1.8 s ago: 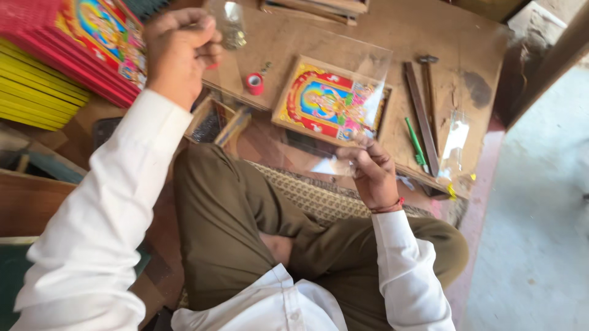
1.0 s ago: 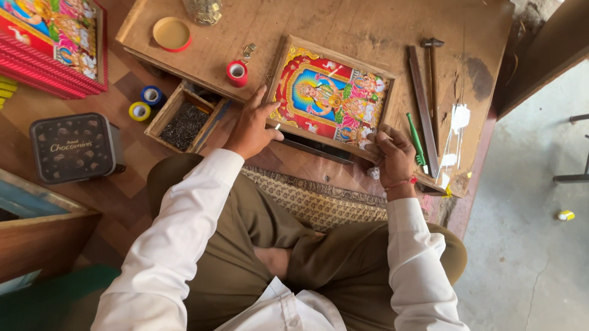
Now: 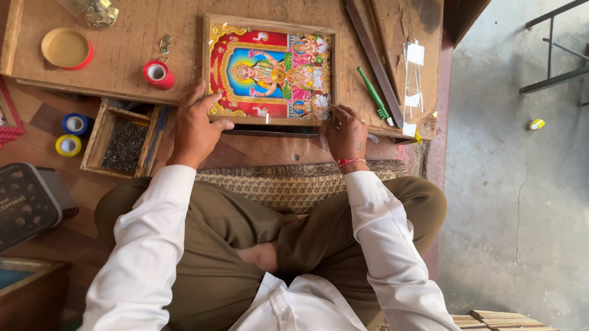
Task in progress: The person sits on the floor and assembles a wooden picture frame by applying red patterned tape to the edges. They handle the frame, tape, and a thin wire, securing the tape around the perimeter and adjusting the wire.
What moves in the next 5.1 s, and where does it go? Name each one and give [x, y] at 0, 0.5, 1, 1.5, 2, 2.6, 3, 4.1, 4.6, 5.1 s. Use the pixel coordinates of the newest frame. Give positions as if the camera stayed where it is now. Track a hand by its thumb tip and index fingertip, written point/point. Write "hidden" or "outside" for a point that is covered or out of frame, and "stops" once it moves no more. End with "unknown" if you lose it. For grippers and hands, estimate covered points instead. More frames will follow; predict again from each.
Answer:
red polka-dot tape roll: [158, 74] [158, 74] [158, 74] [158, 74] [158, 74] [158, 74] [158, 74] [277, 167] [277, 163] [191, 149]
left hand: [231, 126]/[220, 94] [228, 129]/[214, 95] [226, 129]/[209, 92] [216, 127]/[202, 97] [218, 129]/[202, 95] [222, 129]/[210, 102] [212, 112]/[184, 90] [272, 176]/[273, 163] [287, 174]/[277, 164] [213, 148]/[187, 143]
right hand: [325, 126]/[333, 106] [337, 117]/[337, 102] [333, 114]/[337, 105] [326, 116]/[329, 109] [331, 114]/[333, 106] [332, 113]/[338, 101] [332, 114]/[343, 96] [286, 167]/[280, 153] [288, 154]/[289, 155] [341, 116]/[343, 118]

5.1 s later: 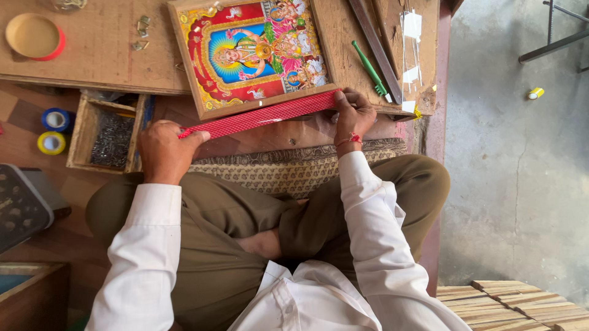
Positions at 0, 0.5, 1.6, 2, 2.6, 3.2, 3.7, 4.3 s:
red polka-dot tape roll: [184, 136] [183, 132] [195, 124] [193, 120] [194, 120] [197, 125] [196, 127] [195, 133]
left hand: [207, 134]/[180, 130] [204, 122]/[195, 115] [211, 121]/[200, 114] [208, 115]/[201, 113] [208, 114]/[202, 114] [207, 112]/[203, 112] [205, 113]/[202, 113] [203, 113]/[193, 105]
right hand: [338, 93]/[340, 95] [340, 86]/[340, 89] [343, 80]/[347, 88] [343, 81]/[347, 89] [342, 80]/[346, 88] [342, 78]/[355, 69] [241, 137]/[239, 96] [312, 92]/[328, 78]

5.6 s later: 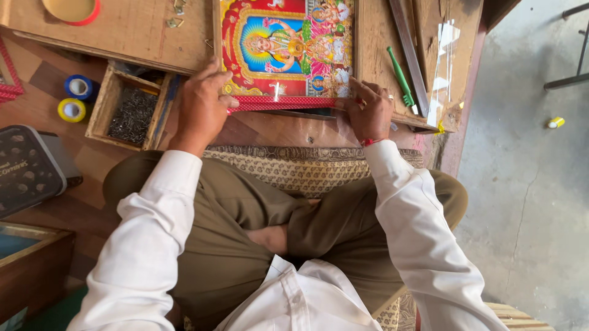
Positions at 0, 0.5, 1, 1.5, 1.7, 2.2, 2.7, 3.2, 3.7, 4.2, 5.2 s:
wooden frame with deity picture: [287, 48] [286, 49] [288, 60] [287, 55] [287, 55] [285, 57] [284, 58] [284, 56] [327, 75] [328, 90] [304, 138]
red polka-dot tape roll: hidden hidden hidden hidden hidden hidden [203, 102] [230, 123] [259, 145] [344, 216] [400, 144]
left hand: [233, 100]/[229, 71] [248, 100]/[232, 86] [239, 104]/[230, 81] [254, 107]/[233, 75] [252, 108]/[235, 75] [277, 112]/[238, 69] [282, 112]/[238, 67] [249, 98]/[226, 73] [260, 92]/[258, 89] [298, 123]/[264, 52] [260, 136]/[233, 118]
right hand: [342, 101]/[353, 79] [339, 103]/[350, 81] [334, 122]/[347, 100] [327, 115]/[347, 88] [325, 118]/[346, 89] [304, 119]/[347, 89] [305, 118]/[346, 89] [346, 117]/[345, 90] [350, 120]/[342, 106] [355, 145]/[354, 126] [303, 120]/[312, 115]

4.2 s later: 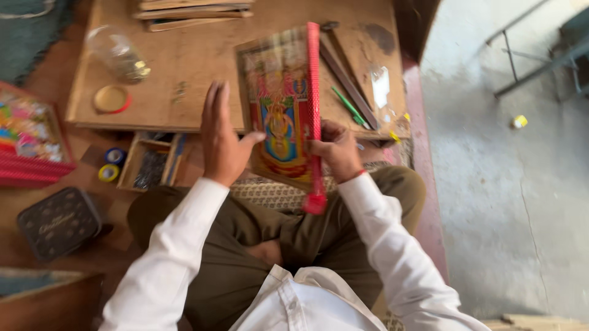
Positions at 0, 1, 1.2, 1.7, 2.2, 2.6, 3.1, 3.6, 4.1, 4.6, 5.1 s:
wooden frame with deity picture: [279, 109] [277, 153] [273, 149] [270, 152] [269, 150] [270, 149] [271, 149] [272, 149] stops
red polka-dot tape roll: [315, 202] [347, 140] [341, 139] [343, 141] [342, 141] [341, 141] [338, 143] [333, 143] [333, 140] [344, 143] [344, 141]
left hand: [262, 134]/[224, 86] [244, 159]/[223, 149] [234, 154]/[219, 142] [219, 140]/[220, 141] [218, 136]/[217, 137] [221, 136]/[222, 142] [220, 136]/[222, 142] [220, 136]/[224, 143] [221, 138]/[223, 144] [245, 158]/[247, 140] [277, 156]/[291, 133]
right hand: [308, 143]/[305, 130] [272, 138]/[279, 135] [269, 132]/[276, 132] [269, 135]/[276, 134] [269, 134]/[276, 134] [270, 133]/[276, 134] [270, 133]/[279, 136] [262, 157]/[250, 151] [254, 147]/[250, 136] [262, 159]/[254, 137] [336, 129]/[346, 117]

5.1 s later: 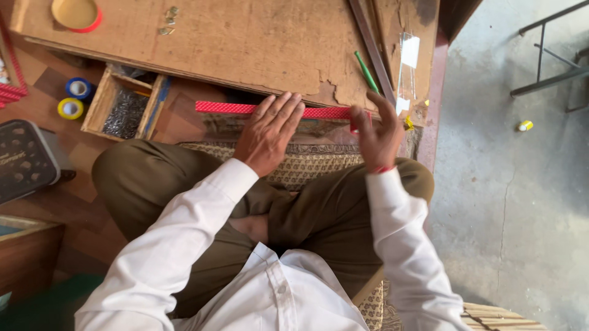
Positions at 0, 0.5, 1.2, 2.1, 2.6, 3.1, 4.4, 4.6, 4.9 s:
wooden frame with deity picture: [281, 120] [281, 124] [284, 129] [287, 131] [284, 131] stops
red polka-dot tape roll: [359, 124] [359, 130] [358, 135] [357, 136] [356, 138] [355, 136] [376, 124] [370, 126] [363, 127]
left hand: [280, 127]/[301, 103] [279, 132]/[302, 109] [326, 116]/[316, 116] [301, 117]/[294, 118] [295, 120]/[293, 114] [291, 103]/[291, 102] [336, 133]/[347, 113] [342, 131]/[355, 111] [352, 133]/[355, 115]
right hand: [354, 108]/[368, 96] [346, 108]/[350, 113] [346, 112]/[348, 119] [343, 114]/[346, 120] [342, 116]/[344, 121] [342, 115]/[344, 121] [366, 116]/[389, 108] [364, 114]/[379, 108] [360, 116]/[364, 115]

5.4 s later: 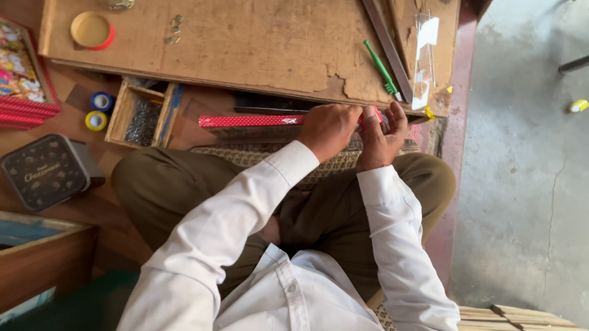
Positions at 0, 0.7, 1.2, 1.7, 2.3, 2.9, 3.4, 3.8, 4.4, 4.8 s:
wooden frame with deity picture: [287, 125] [270, 124] [257, 49] [269, 62] [275, 53] [275, 50] [276, 57] [275, 57] [277, 61] [276, 64]
red polka-dot tape roll: [373, 119] [359, 120] [359, 132] [319, 140] [312, 131] [276, 136] [218, 130] [217, 124] stops
left hand: [354, 115]/[350, 117] [198, 121]/[199, 110] [212, 99]/[205, 89] [229, 104]/[237, 107] [308, 159]/[306, 141] [283, 146]/[282, 137] [226, 133]/[210, 128] [233, 127]/[222, 115] [231, 121]/[224, 115] [229, 118]/[225, 115]
right hand: [371, 112]/[390, 104] [339, 111]/[355, 86] [328, 68]/[329, 59] [326, 105]/[317, 109] [324, 98]/[315, 101] [322, 96]/[316, 100] [344, 100]/[330, 105] [325, 122]/[330, 106] [324, 117]/[329, 103] [327, 115]/[329, 111]

